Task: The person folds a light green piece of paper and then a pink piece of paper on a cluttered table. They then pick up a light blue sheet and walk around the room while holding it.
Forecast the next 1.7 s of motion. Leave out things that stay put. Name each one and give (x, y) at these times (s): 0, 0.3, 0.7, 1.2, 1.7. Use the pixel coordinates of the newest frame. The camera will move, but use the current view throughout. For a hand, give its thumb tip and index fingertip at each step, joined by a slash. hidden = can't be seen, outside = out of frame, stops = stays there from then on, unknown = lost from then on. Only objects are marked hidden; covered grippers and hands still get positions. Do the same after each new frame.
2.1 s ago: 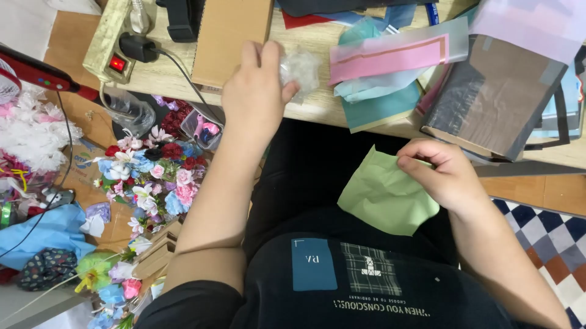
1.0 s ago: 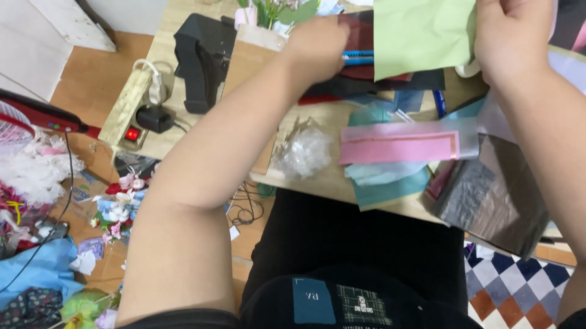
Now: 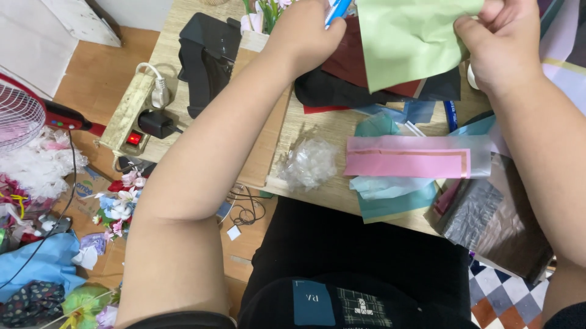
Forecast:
light green paper with peach reverse side: (412, 38) (410, 44) (409, 56) (444, 211) outside
blue and white utility knife: (337, 11) (336, 13) (343, 63) (338, 81) (338, 81)
left hand: (336, 23)/(319, 26) (334, 26)/(314, 32) (323, 68)/(334, 56) (433, 161)/(460, 164) outside
right hand: (456, 19)/(463, 5) (457, 23)/(455, 3) (457, 33)/(446, 14) (502, 181)/(484, 175) outside

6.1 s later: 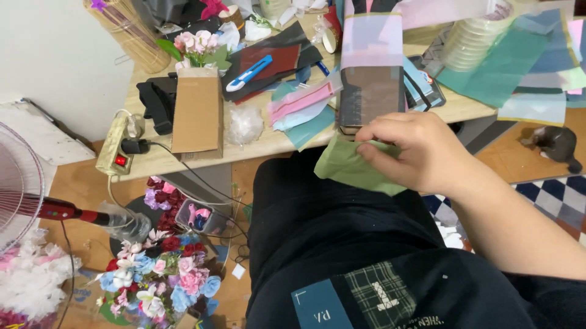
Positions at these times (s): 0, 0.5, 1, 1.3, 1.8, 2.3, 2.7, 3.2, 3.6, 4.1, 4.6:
light green paper with peach reverse side: (355, 166) (358, 159) (372, 170) (385, 165) (397, 181) (391, 177) (383, 176) (382, 175) (385, 173) (371, 174) (372, 162)
right hand: (361, 144)/(362, 149) (370, 142)/(362, 143) (393, 135)/(387, 141) (404, 154)/(401, 153) (396, 155)/(394, 161) (385, 157)/(392, 160) (385, 158)/(389, 161) (378, 154)/(384, 155) (380, 146)/(381, 151) (369, 155)/(368, 154) (374, 148)/(365, 148)

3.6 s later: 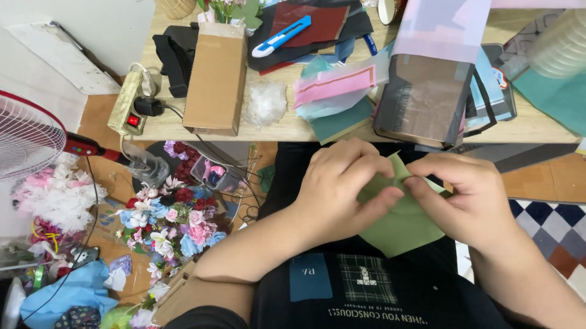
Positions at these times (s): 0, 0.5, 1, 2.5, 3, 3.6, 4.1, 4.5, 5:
light green paper with peach reverse side: (401, 216) (385, 209) (390, 194) (373, 177) (379, 203) (379, 193) (400, 197) (402, 199) (402, 211)
left hand: (396, 182)/(386, 172) (376, 161)/(375, 166) (382, 171)/(386, 165) (360, 156)/(360, 162) (383, 176)/(366, 174) (375, 167)/(374, 162) (396, 165)/(389, 165) (397, 167)/(390, 166) (399, 174)/(394, 165)
right hand: (405, 178)/(404, 182) (389, 182)/(388, 181) (397, 176)/(386, 174) (392, 174)/(385, 179) (388, 177)/(379, 176) (387, 176)/(380, 171) (413, 177)/(416, 169) (417, 174)/(417, 168) (418, 177)/(414, 171)

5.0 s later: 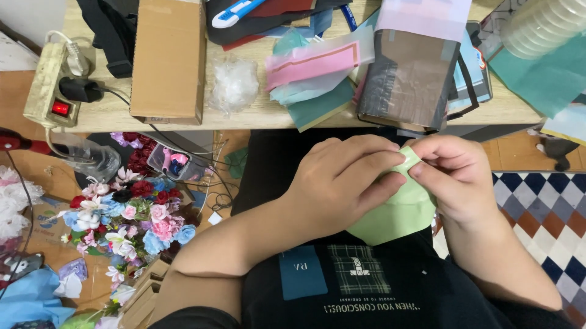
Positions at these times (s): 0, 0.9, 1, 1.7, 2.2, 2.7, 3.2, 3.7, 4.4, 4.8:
light green paper with peach reverse side: (399, 206) (401, 203) (400, 199) (382, 193) (375, 208) (377, 207) (393, 190) (383, 197) (379, 201) (377, 201)
left hand: (403, 170)/(397, 160) (404, 169)/(393, 172) (403, 167)/(391, 167) (381, 162)/(376, 168) (376, 157)/(370, 170) (378, 152)/(374, 168) (385, 176)/(371, 167) (380, 153)/(377, 158) (374, 147)/(373, 155) (371, 145)/(371, 156)
right hand: (410, 166)/(405, 160) (412, 170)/(406, 167) (411, 169)/(407, 167) (391, 166)/(389, 173) (390, 167)/(385, 168) (393, 167)/(388, 164) (410, 160)/(403, 157) (389, 172)/(389, 159) (389, 161)/(389, 162) (388, 160)/(388, 161)

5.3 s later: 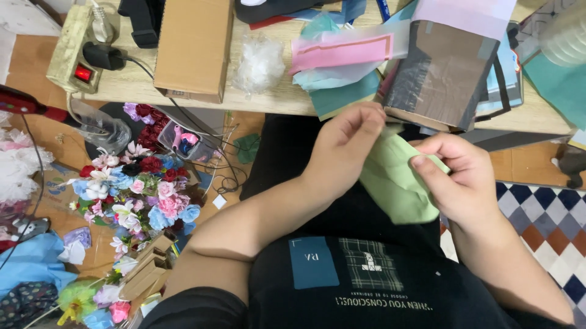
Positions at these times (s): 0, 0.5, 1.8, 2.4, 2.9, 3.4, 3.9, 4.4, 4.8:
light green paper with peach reverse side: (399, 181) (408, 166) (390, 172) (413, 213) (424, 286) (414, 198) (383, 189) (403, 33) outside
left hand: (376, 115)/(384, 124) (260, 56)/(260, 54) (347, 156)/(348, 116) (360, 188)/(369, 140) (357, 216)/(374, 162) (346, 202)/(290, 172) (321, 172)/(297, 169) (285, 67)/(292, 32) outside
right hand: (415, 156)/(413, 159) (439, 147)/(440, 148) (440, 159)/(452, 119) (470, 185)/(506, 136) (466, 222)/(573, 186) (470, 169)/(491, 156) (484, 131)/(470, 123) (450, 42)/outside outside

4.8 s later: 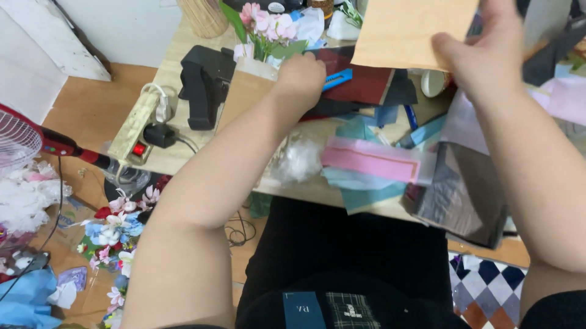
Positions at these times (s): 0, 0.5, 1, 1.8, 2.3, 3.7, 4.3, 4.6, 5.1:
light green paper with peach reverse side: (412, 29) (377, 46) (359, 70) (341, 72) (342, 81) stops
blue and white utility knife: (330, 80) (330, 70) (318, 20) (340, 83) (358, 124) stops
pink translucent sheet with gold stripe: (375, 161) (375, 161) (375, 161) (375, 161) (368, 164) (402, 134) (396, 143) (396, 144) (402, 129)
light blue translucent sheet: (359, 181) (359, 181) (359, 181) (359, 181) (359, 181) (385, 187) (381, 200) (378, 200) (372, 204)
left hand: (310, 82)/(315, 76) (318, 85)/(302, 75) (296, 47)/(288, 14) (311, 98)/(316, 91) (358, 129)/(354, 98) (326, 178)/(347, 185) (346, 195)/(343, 204) (347, 197)/(340, 207) (334, 201)/(327, 214)
right hand: (440, 37)/outside (389, 60)/(410, 27) (372, 93)/(393, 45) (378, 93)/(363, 67) (395, 153)/(402, 156) (457, 128)/(461, 127) (444, 127)/(443, 126) (442, 125)/(442, 124) (456, 113)/(458, 109)

